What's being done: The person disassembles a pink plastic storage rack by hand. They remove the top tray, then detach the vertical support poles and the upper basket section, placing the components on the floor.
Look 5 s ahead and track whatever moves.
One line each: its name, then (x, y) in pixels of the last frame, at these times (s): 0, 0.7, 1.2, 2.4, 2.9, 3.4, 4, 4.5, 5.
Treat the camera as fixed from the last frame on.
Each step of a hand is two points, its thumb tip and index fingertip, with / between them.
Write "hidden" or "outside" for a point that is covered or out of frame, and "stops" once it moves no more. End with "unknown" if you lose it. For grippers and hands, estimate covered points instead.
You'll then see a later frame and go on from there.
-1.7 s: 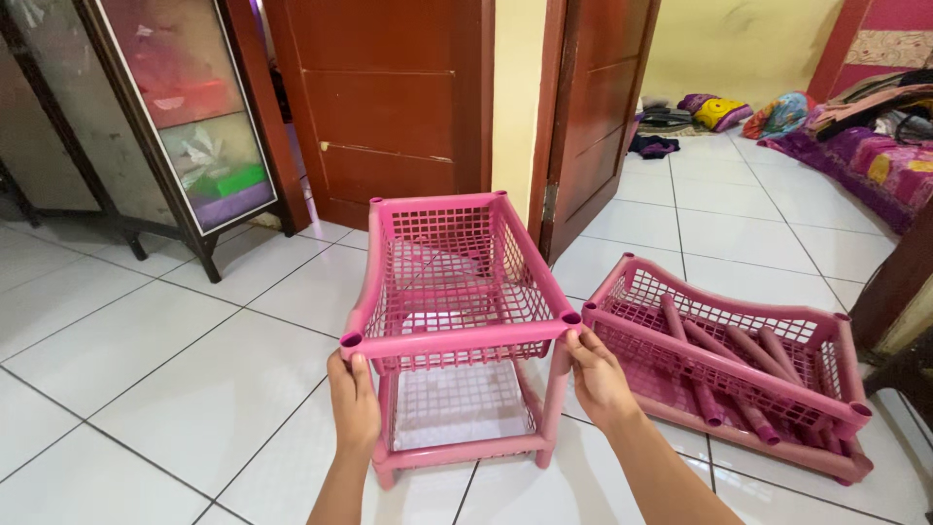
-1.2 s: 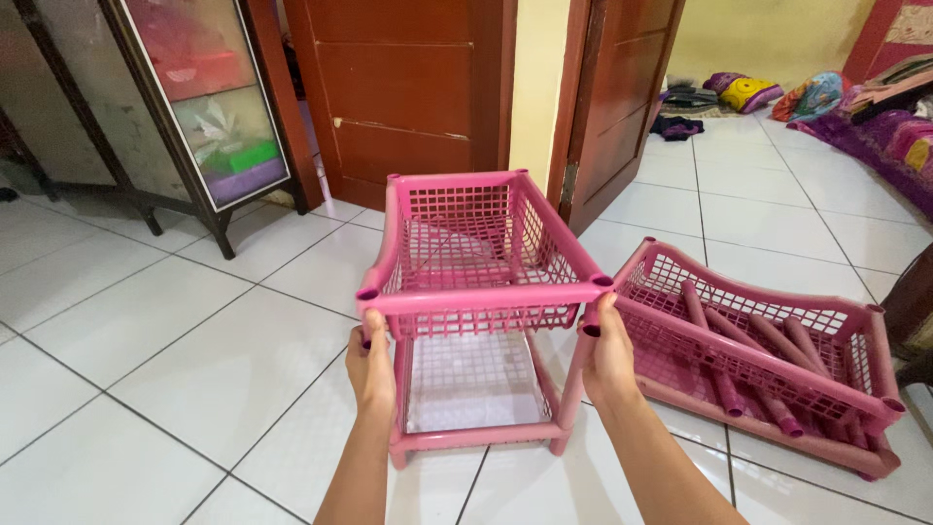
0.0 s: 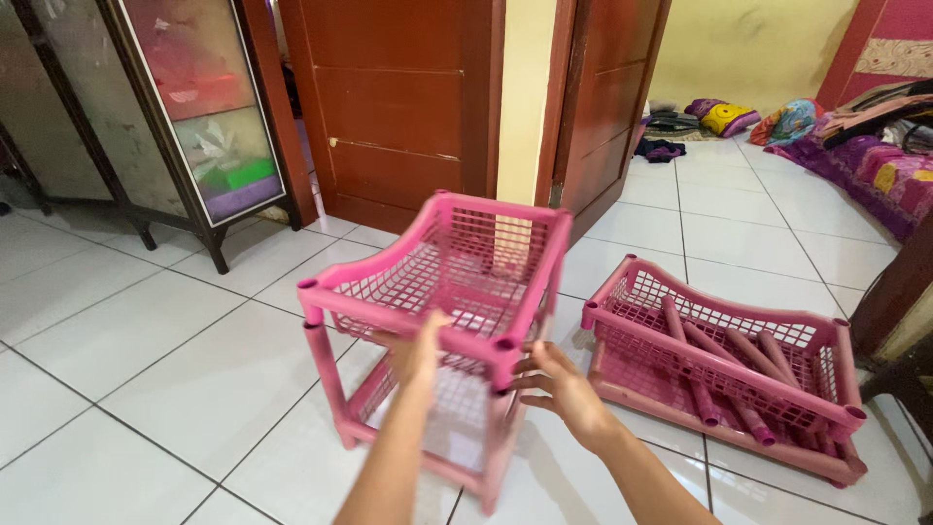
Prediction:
pink plastic mesh tray: (445, 280) (453, 295) (408, 292) (394, 287) (386, 279) (377, 277) (383, 302) (417, 279) (420, 270)
pink rack base basket with white liner and poles: (437, 408) (462, 404) (422, 409) (400, 398) (383, 391) (376, 390) (421, 428) (430, 408) (436, 406)
pink plastic support pole: (443, 262) (501, 272) (519, 291) (520, 295) (520, 300) (519, 305) (522, 385) (524, 393) (528, 398)
left hand: (442, 317)/(370, 338) (484, 370)/(451, 303) (397, 328)/(369, 324) (519, 335)/(510, 364) (499, 343)/(479, 361) (469, 358)/(492, 391) (288, 405)/(341, 436) (295, 362)/(310, 355) (306, 358)/(325, 351)
right hand: (539, 344)/(521, 348) (505, 336)/(502, 304) (527, 341)/(582, 298) (552, 337)/(533, 335) (514, 337)/(504, 326) (525, 329)/(507, 330) (526, 299)/(518, 296) (544, 336)/(533, 327) (550, 314)/(542, 312)

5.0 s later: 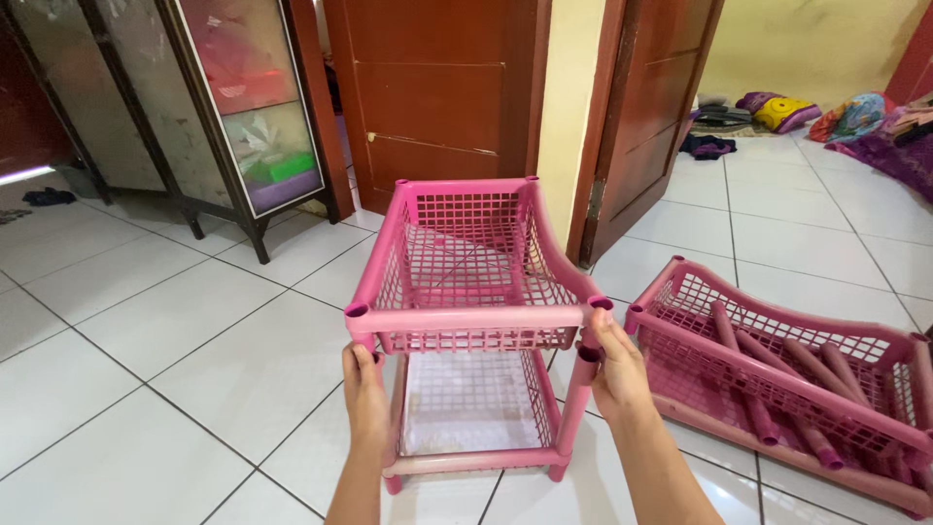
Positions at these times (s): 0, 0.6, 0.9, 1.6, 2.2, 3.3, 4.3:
pink plastic mesh tray: (469, 265) (481, 235) (525, 165) (746, 141) (849, 200) (800, 303) (805, 262)
left hand: (357, 347)/(374, 342) (376, 301)/(369, 319) (436, 216)/(365, 258) (629, 217)/(619, 226) (664, 190)/(653, 209) (641, 319)/(617, 301) (473, 345)/(461, 310)
right hand: (603, 316)/(593, 314) (605, 311)/(604, 307) (669, 281)/(665, 279) (834, 279)/(880, 190) outside outside (672, 458)/(648, 391)

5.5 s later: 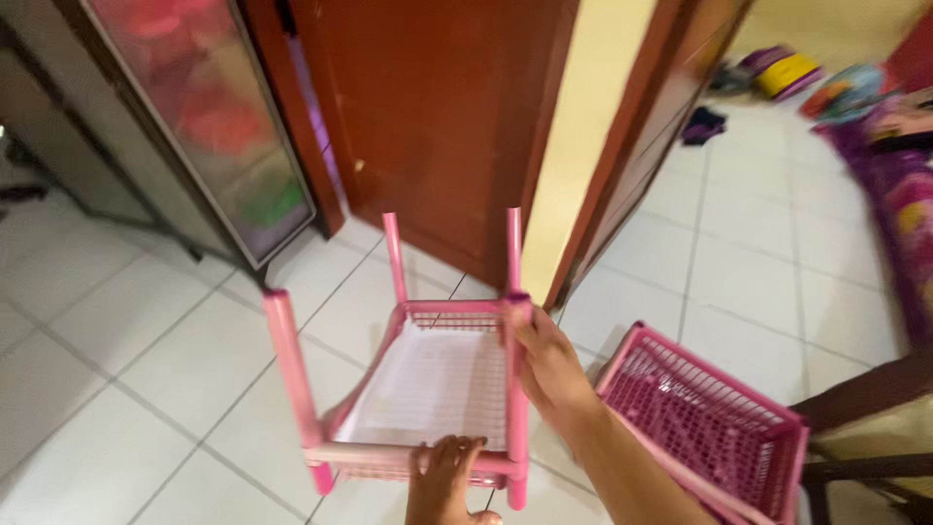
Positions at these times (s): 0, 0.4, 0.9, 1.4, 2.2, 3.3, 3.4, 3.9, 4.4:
pink rack base basket with white liner and poles: (430, 391) (430, 353) (453, 383) (476, 408) (555, 449) (522, 337) (529, 330) (560, 372) (596, 390)
pink plastic support pole: (518, 379) (589, 271) (677, 302) (873, 334) (885, 300) outside outside (826, 404) (736, 414)
left hand: (494, 514)/(479, 432) (640, 503)/(552, 416) outside outside outside/(598, 516) (716, 408)/(684, 348) (729, 380)/(696, 324) (704, 363)/(675, 350) (676, 348)/(660, 350)
right hand: (516, 312)/(504, 316) (572, 104)/(557, 120) (806, 135)/outside outside/(715, 504) outside/(707, 481) outside outside (827, 458)/(812, 427) (744, 446)/(740, 432)

